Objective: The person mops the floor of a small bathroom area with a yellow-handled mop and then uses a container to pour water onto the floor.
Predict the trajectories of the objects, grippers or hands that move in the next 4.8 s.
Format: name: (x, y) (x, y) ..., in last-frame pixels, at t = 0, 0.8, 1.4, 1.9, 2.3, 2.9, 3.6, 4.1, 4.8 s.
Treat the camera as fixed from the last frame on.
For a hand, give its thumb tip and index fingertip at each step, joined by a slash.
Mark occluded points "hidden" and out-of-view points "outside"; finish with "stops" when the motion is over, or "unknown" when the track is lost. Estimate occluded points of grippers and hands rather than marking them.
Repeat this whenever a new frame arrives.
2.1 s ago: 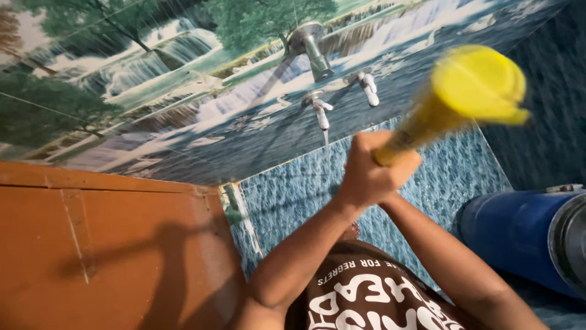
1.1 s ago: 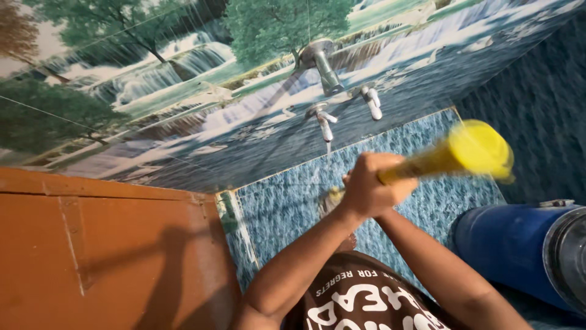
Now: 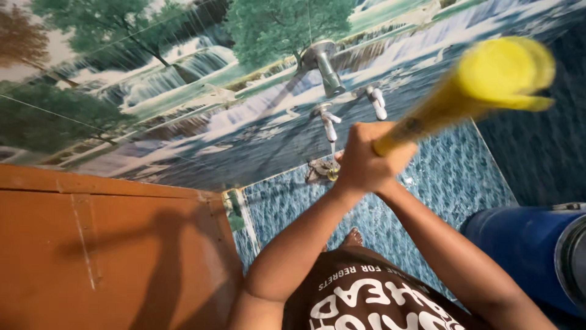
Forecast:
yellow-handled string mop: (383, 147) (385, 141) (389, 124) (389, 202) (424, 212) (460, 209) (450, 245) (454, 241) (434, 223)
white and chrome tap handle: (331, 118) (331, 118) (331, 118) (331, 118) (331, 118) (331, 118) (321, 175) (278, 167) (278, 167)
left hand: (408, 144)/(397, 151) (406, 151)/(393, 154) (410, 117)/(399, 124) (412, 209)/(397, 206) (480, 253)/(466, 248) (339, 180)/(329, 163) (342, 195)/(337, 179) outside (454, 281)/(430, 279)
right hand: (340, 154)/(351, 153) (357, 147)/(357, 136) (355, 135)/(361, 125) (360, 194)/(359, 191) (399, 206)/(405, 205) (438, 195)/(443, 210) (429, 232)/(435, 248) (420, 226)/(416, 239) (418, 198)/(420, 212)

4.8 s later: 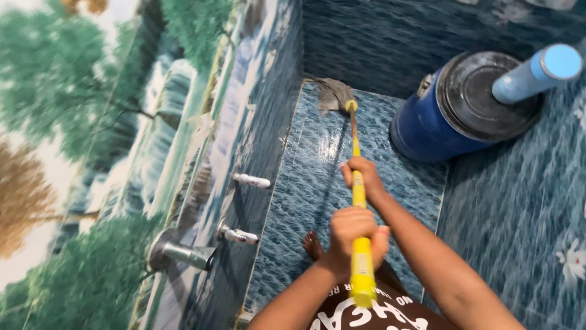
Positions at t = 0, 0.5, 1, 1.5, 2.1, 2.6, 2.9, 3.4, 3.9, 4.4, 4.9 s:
yellow-handled string mop: (358, 183) (298, 205) (314, 211) (300, 196) (337, 231) (346, 241) (335, 218) (308, 202) (345, 248) (383, 262) (393, 261)
left hand: (387, 230)/(370, 241) (249, 196)/(241, 211) (304, 286)/(272, 276) (323, 276)/(301, 285) (301, 242)/(280, 253) (333, 305)/(300, 291) outside/(304, 319) (278, 263)/(255, 269) (313, 265)/(285, 260) outside/(329, 328) outside/(360, 305)
right hand: (343, 165)/(352, 175) (296, 200)/(306, 209) (312, 196)/(321, 208) (287, 188)/(299, 193) (323, 218)/(332, 226) (335, 217)/(341, 232) (319, 195)/(328, 206) (297, 191)/(307, 197) (329, 231)/(337, 243) (363, 238)/(371, 252) (357, 231)/(361, 241)

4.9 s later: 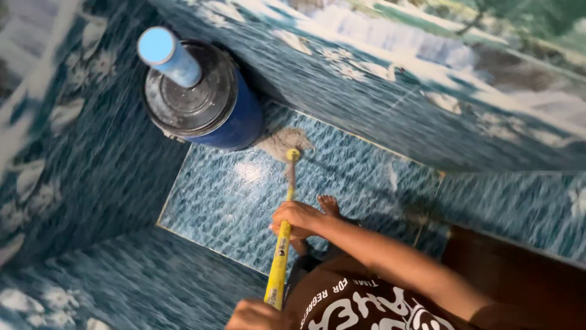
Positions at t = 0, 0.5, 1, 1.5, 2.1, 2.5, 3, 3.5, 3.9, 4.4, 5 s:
yellow-handled string mop: (285, 227) (329, 216) (314, 218) (267, 208) (343, 201) (369, 223) (278, 207) (222, 206) (247, 200) (324, 210) (406, 259)
left hand: (287, 326)/outside (285, 252)/(257, 257) (269, 327)/(252, 317) (242, 327)/(231, 326) (286, 238)/(266, 243) (326, 295)/(305, 287) outside (146, 240)/(128, 268) (201, 199)/(178, 223) (315, 199)/(308, 206) (479, 297)/(443, 290)
right hand: (273, 231)/(285, 228) (323, 214)/(330, 215) (303, 208)/(311, 213) (258, 207)/(269, 207) (333, 201)/(339, 200) (351, 212)/(356, 218) (265, 202)/(273, 204) (237, 203)/(243, 202) (259, 199)/(267, 199) (325, 214)/(328, 215) (404, 223)/(399, 224)

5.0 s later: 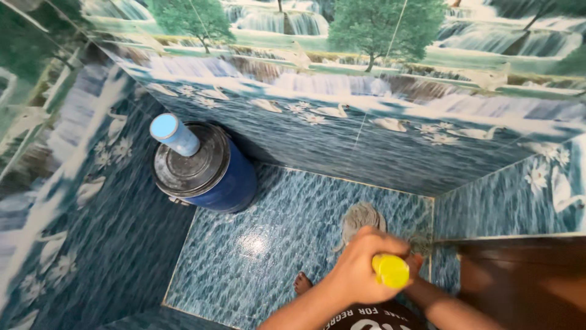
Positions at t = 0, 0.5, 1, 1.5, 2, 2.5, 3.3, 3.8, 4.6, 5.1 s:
yellow-handled string mop: (386, 266) (338, 199) (344, 165) (345, 179) (347, 183) (356, 158) (337, 171) (345, 186) (339, 177) (338, 177)
left hand: (420, 267)/(399, 270) (358, 194)/(340, 208) (361, 168)/(358, 161) (352, 179)/(349, 177) (350, 202)/(353, 181) (357, 170)/(356, 149) (347, 177)/(343, 174) (367, 186)/(362, 190) (358, 180)/(348, 187) (357, 182)/(347, 187)
right hand: (389, 242)/(386, 244) (325, 208)/(316, 193) (348, 174)/(333, 151) (317, 182)/(327, 184) (319, 193)/(332, 201) (338, 164)/(338, 169) (332, 192)/(334, 176) (326, 203)/(326, 193) (318, 194)/(318, 187) (320, 196)/(319, 189)

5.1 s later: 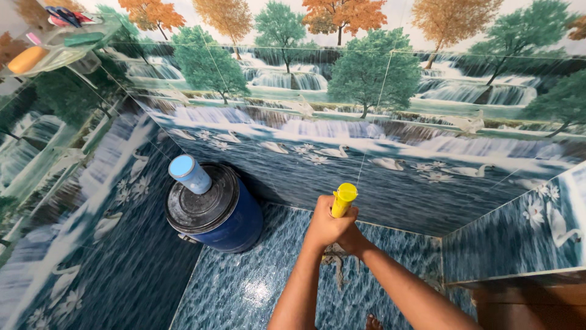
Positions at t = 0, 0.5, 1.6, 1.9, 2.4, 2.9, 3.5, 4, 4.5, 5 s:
yellow-handled string mop: (339, 209) (338, 202) (335, 212) (332, 202) (341, 204) (337, 212) (352, 208) (359, 213) (359, 208) (354, 216)
left hand: (356, 212)/(347, 217) (353, 206)/(346, 211) (362, 220)/(347, 221) (351, 199)/(348, 207) (351, 194)/(345, 205) (366, 227)/(357, 226) (371, 197)/(366, 209) (379, 204)/(370, 214) (383, 209)/(376, 212) (363, 197)/(356, 216)
right hand: (323, 228)/(322, 222) (326, 224)/(325, 214) (322, 238)/(319, 222) (319, 219)/(322, 209) (313, 214)/(324, 204) (327, 228)/(328, 219) (331, 218)/(336, 214) (340, 218)/(338, 215) (337, 220)/(338, 216) (343, 218)/(340, 218)

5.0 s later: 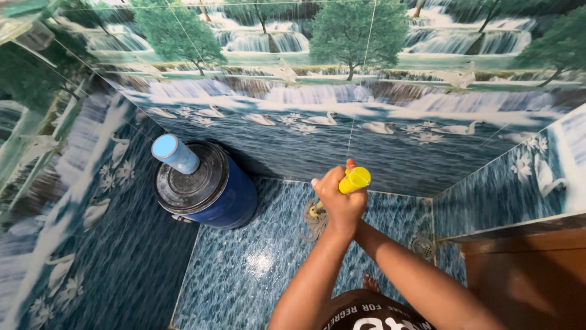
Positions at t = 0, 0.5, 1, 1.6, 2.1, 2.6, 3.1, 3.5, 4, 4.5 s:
yellow-handled string mop: (346, 186) (346, 188) (346, 188) (346, 187) (338, 193) (339, 194) (328, 207) (334, 193) (343, 199) (344, 204)
left hand: (354, 167)/(348, 187) (357, 176)/(344, 188) (358, 177)/(346, 192) (356, 182)/(345, 192) (357, 202)/(347, 203) (360, 182)/(339, 195) (334, 183)/(326, 206) (346, 184)/(332, 192) (358, 204)/(348, 202) (356, 213)/(353, 208)
right hand: (335, 188)/(332, 189) (319, 202)/(323, 201) (314, 201)/(324, 197) (317, 198)/(322, 196) (318, 201)/(318, 196) (315, 207)/(316, 204) (310, 204)/(311, 201) (315, 203)/(312, 202) (320, 201)/(312, 195) (335, 200)/(330, 201)

